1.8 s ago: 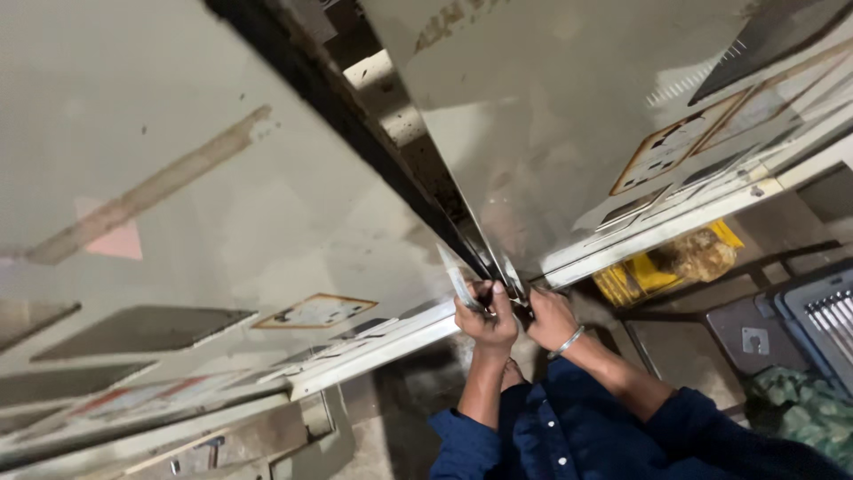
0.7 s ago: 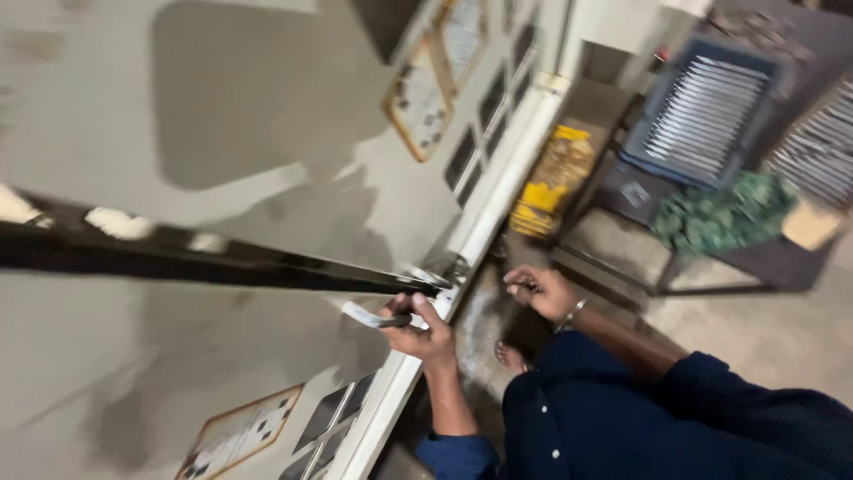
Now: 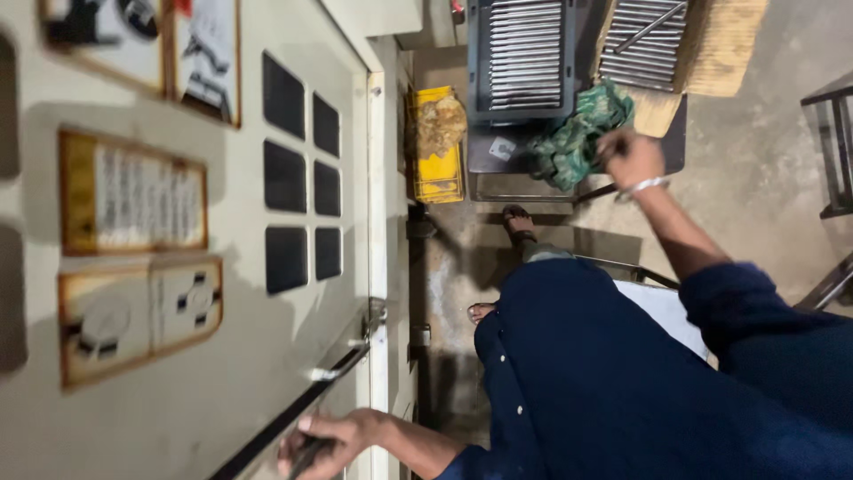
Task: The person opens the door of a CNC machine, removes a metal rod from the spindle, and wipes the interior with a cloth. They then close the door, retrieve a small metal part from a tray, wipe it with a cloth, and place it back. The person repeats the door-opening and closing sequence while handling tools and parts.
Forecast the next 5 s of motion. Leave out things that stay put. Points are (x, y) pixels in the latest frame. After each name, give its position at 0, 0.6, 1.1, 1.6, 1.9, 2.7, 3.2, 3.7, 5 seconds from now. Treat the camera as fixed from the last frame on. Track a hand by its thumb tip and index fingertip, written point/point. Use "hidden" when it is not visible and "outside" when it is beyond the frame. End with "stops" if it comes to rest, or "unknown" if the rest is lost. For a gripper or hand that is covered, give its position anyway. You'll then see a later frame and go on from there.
steel rod: (613, 149) (657, 9) (654, 2) outside outside (650, 37) (652, 29) (493, 156) (396, 268)
steel rod: (649, 28) (649, 28) hidden hidden hidden (644, 29) (646, 18) (474, 197) (383, 310)
left hand: (298, 425)/(280, 451) (380, 237)/(357, 242) (636, 111)/(637, 76) (610, 130)/(614, 95) (611, 130)/(609, 97) (612, 132)/(606, 96) (592, 102)/(584, 78) (488, 190)/(485, 178) (394, 316)/(382, 314)
right hand: (607, 147)/(597, 143) (632, 11)/outside (626, 22)/outside (638, 4)/outside outside (641, 39)/(643, 26) (618, 55)/outside (476, 162)/(472, 162) (388, 267)/(372, 263)

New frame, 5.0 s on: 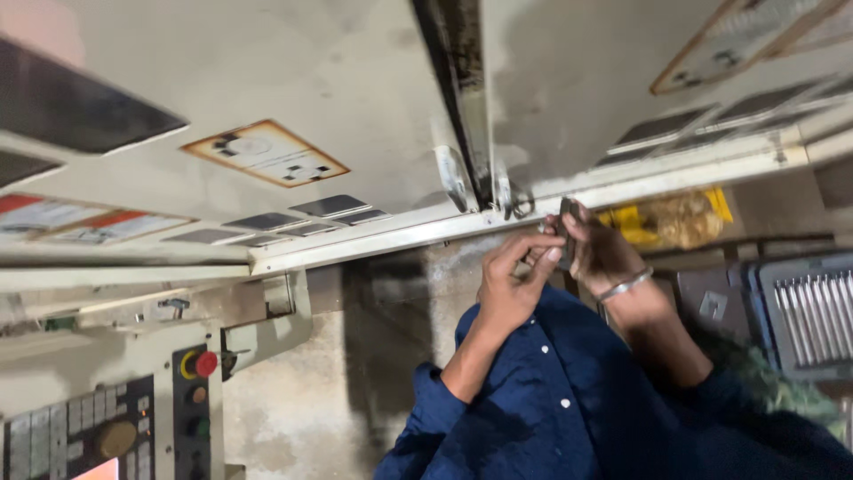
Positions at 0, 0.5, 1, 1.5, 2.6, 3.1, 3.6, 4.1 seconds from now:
steel rod: (568, 229) (545, 265) (559, 241) (553, 243) hidden hidden hidden hidden
steel rod: (548, 235) (535, 268) (500, 287) (448, 263) (457, 193) (460, 197) (465, 192) (467, 188)
left hand: (555, 251)/(556, 239) (509, 240)/(514, 225) (484, 254)/(478, 240) (430, 228)/(415, 212) (469, 189)/(475, 173) (470, 195)/(478, 178) (476, 191)/(481, 178) (478, 193)/(485, 175)
right hand: (569, 221)/(567, 203) (530, 272)/(521, 219) (565, 237)/(556, 224) (549, 225)/(539, 228) (480, 217)/(474, 195) (476, 222)/(473, 210) (471, 216)/(473, 192) (471, 216)/(475, 202)

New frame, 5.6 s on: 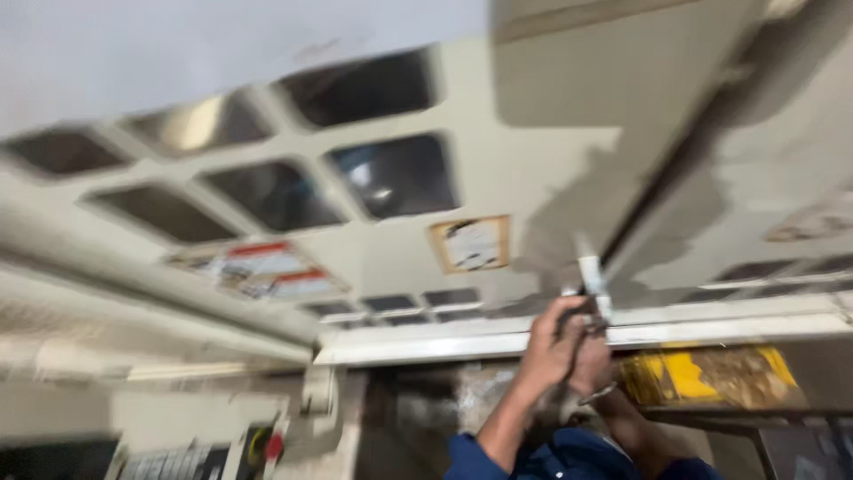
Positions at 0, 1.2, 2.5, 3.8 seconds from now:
steel rod: (573, 317) (557, 327) (560, 300) (552, 306)
left hand: (584, 316)/(585, 304) (567, 325)/(570, 316) (574, 296)/(579, 285) (569, 299)/(572, 288)
right hand: (553, 340)/(558, 317) (552, 354)/(552, 335) (548, 327)/(554, 316) (546, 330)/(551, 327)

